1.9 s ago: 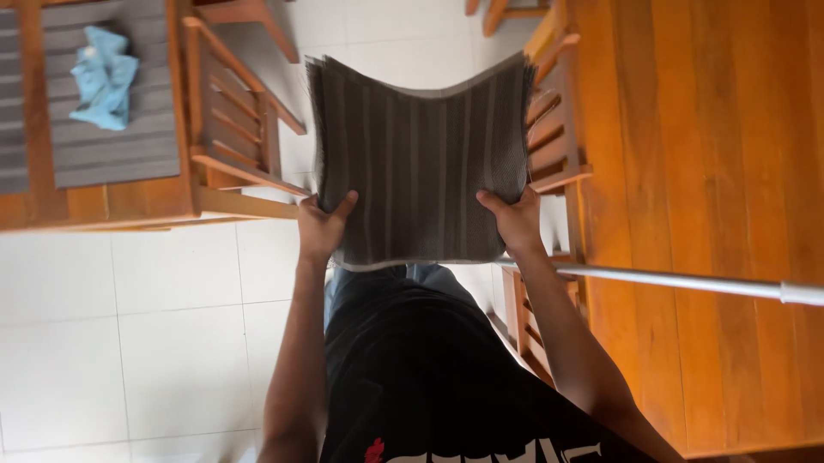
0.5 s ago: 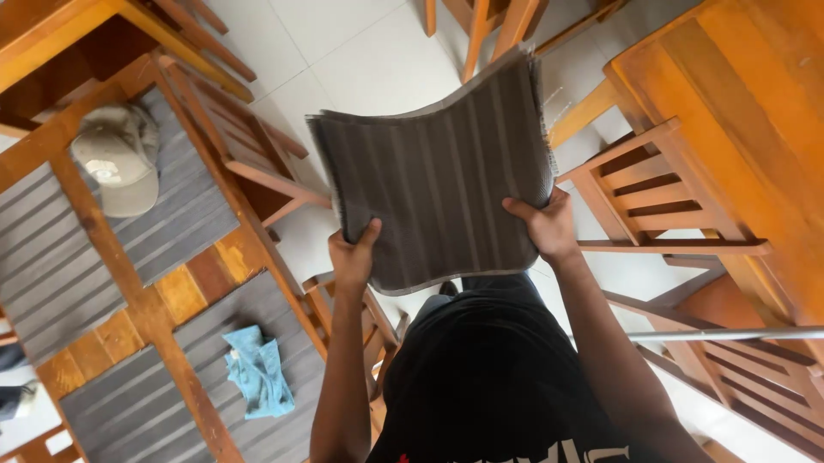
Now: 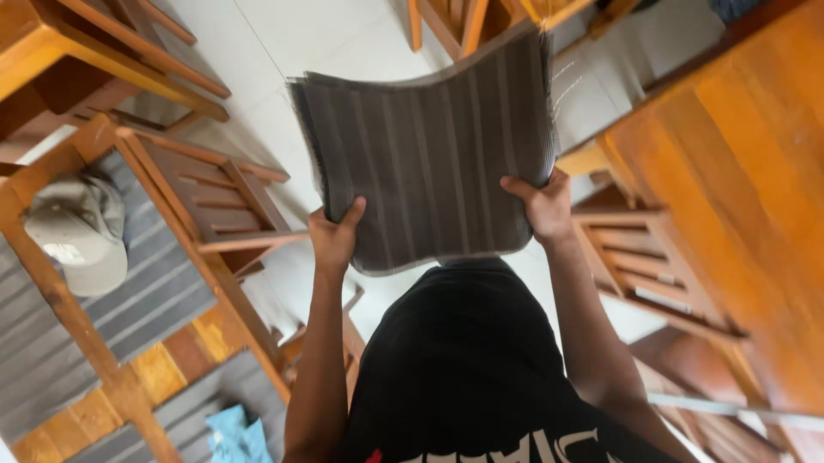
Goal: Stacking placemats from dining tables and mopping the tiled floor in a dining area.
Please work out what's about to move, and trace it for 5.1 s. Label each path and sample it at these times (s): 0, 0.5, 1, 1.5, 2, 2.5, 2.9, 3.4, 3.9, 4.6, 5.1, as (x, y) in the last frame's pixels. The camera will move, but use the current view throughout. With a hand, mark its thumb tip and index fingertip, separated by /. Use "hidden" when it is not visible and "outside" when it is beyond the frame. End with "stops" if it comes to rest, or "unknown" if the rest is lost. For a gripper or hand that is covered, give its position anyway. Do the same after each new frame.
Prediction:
stack of gray striped placemats: (430, 167) outside outside outside outside outside outside outside outside outside outside
left hand: (360, 205)/(356, 221) (287, 52)/(287, 71) outside outside outside outside outside outside outside outside outside
right hand: (506, 183)/(508, 172) outside outside outside outside outside outside outside outside outside outside

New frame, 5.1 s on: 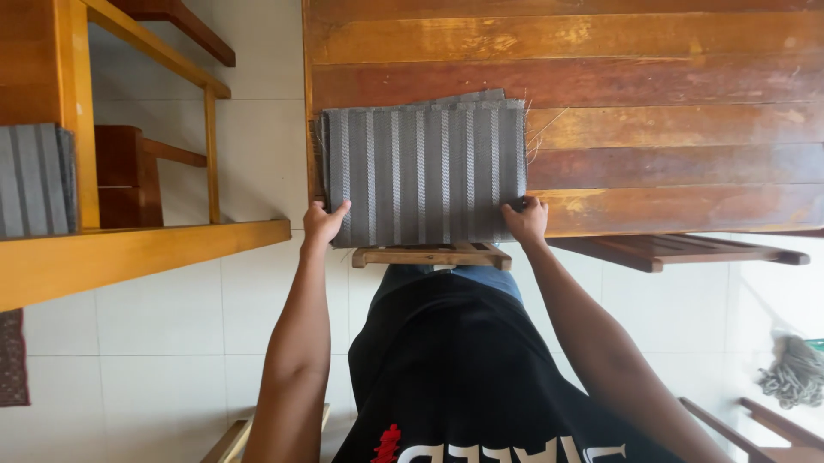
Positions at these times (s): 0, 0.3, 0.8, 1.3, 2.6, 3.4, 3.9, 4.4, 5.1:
left hand: (347, 203)/(317, 202) (348, 203)/(319, 202) (346, 203)/(321, 200) (341, 201)/(321, 201) (339, 209)/(316, 197) (477, 129)/(474, 99) (491, 119)/(478, 88) (473, 120)/(479, 100) (355, 178)/(315, 163)
right hand: (505, 206)/(524, 198) (500, 205)/(525, 197) (504, 206)/(525, 198) (509, 206)/(525, 198) (509, 210)/(520, 203) (514, 170)/(519, 152) (505, 143)/(513, 132) (504, 141)/(513, 130) (500, 170)/(524, 151)

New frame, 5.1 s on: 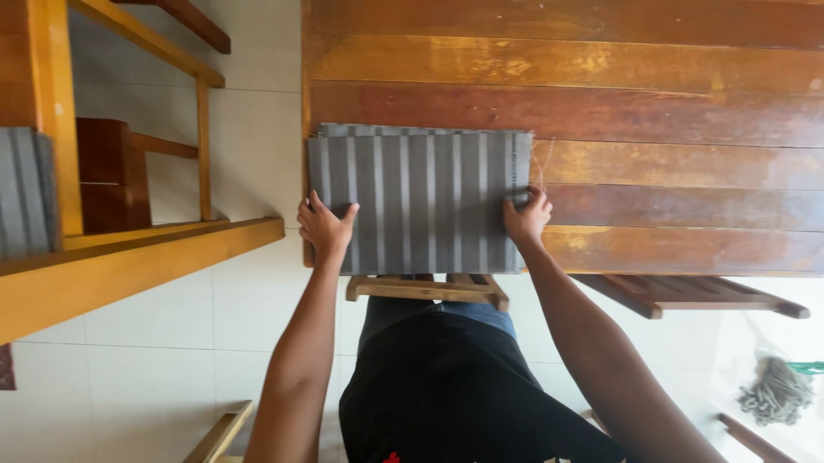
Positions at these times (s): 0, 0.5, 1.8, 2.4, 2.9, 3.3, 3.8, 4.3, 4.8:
stack of gray striped placemats: (420, 202) (419, 208) (422, 174) (415, 153) (418, 154) (413, 151) (416, 155) stops
left hand: (356, 207)/(315, 189) (349, 230)/(311, 213) (328, 195)/(322, 192) (345, 227)/(304, 190) (456, 228)/(460, 203) (473, 234)/(480, 201) (474, 222)/(479, 208) (423, 208)/(414, 197) (329, 187)/(307, 176)
right hand: (506, 203)/(532, 185) (504, 223)/(528, 212) (505, 209)/(514, 211) (490, 238)/(528, 207) (498, 251)/(523, 216) (499, 246)/(518, 212) (498, 233)/(517, 212) (506, 219)/(523, 203) (509, 190)/(524, 178)

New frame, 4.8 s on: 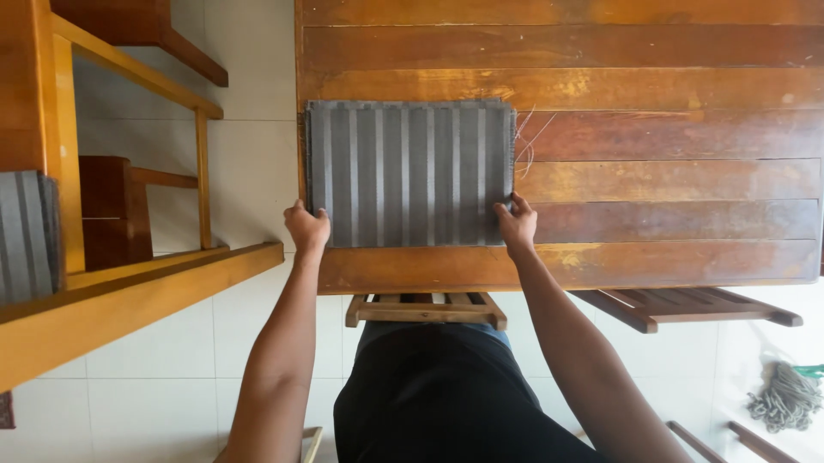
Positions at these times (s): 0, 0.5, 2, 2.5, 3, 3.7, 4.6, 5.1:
left hand: (321, 209)/(299, 200) (323, 183)/(297, 165) (314, 178)/(285, 180) (311, 228)/(290, 244) (321, 216)/(292, 234) (360, 168)/(350, 155) (487, 107)/(472, 92) (468, 113)/(474, 100)
right hand: (496, 205)/(511, 193) (484, 184)/(513, 162) (326, 137)/(320, 97) (325, 139)/(326, 92) (326, 133)/(329, 98) (491, 156)/(515, 136) (508, 132)/(514, 135) (506, 131)/(510, 136)

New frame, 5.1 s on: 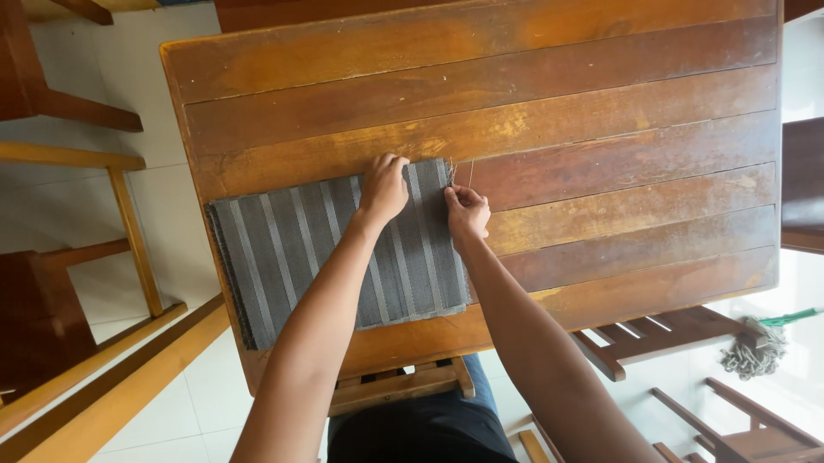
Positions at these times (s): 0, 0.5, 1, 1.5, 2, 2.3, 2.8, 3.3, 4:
stack of gray striped placemats: (339, 253) (338, 255) (340, 255) (335, 262) (334, 263) (335, 264) (307, 207) (303, 207) (293, 158)
left hand: (400, 176)/(405, 160) (261, 273)/(230, 265) (257, 287)/(227, 274) (262, 307)/(239, 302) (268, 299)/(254, 299) (257, 318)/(244, 302) (231, 280)/(228, 275) (249, 288)/(237, 288) (239, 257)/(219, 247)
right hand: (446, 189)/(452, 192) (447, 208)/(454, 191) (451, 236)/(464, 221) (439, 276)/(470, 260) (434, 284)/(460, 280) (442, 282)/(470, 267) (436, 243)/(445, 229) (424, 255)/(426, 252) (415, 213)/(422, 208)

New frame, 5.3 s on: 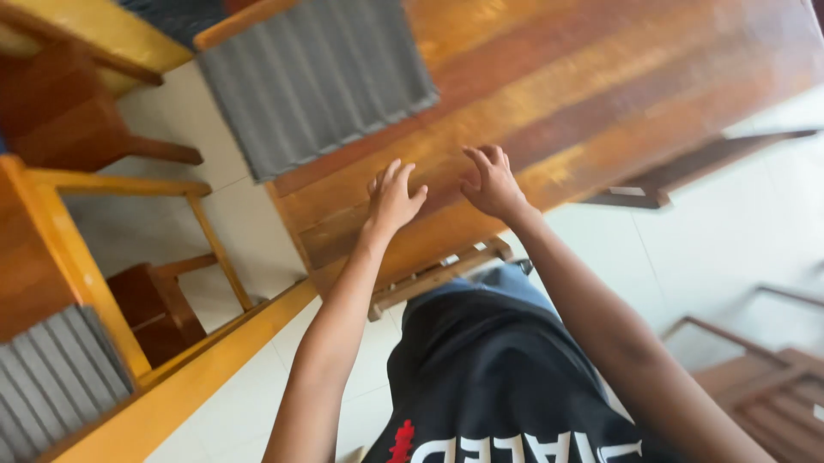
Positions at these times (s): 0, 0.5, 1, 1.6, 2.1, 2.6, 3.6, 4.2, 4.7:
left hand: (425, 189)/(411, 164) (683, 268)/(691, 243) outside outside outside outside outside outside outside
right hand: (463, 188)/(466, 150) (732, 296)/(755, 278) outside outside outside outside outside outside outside

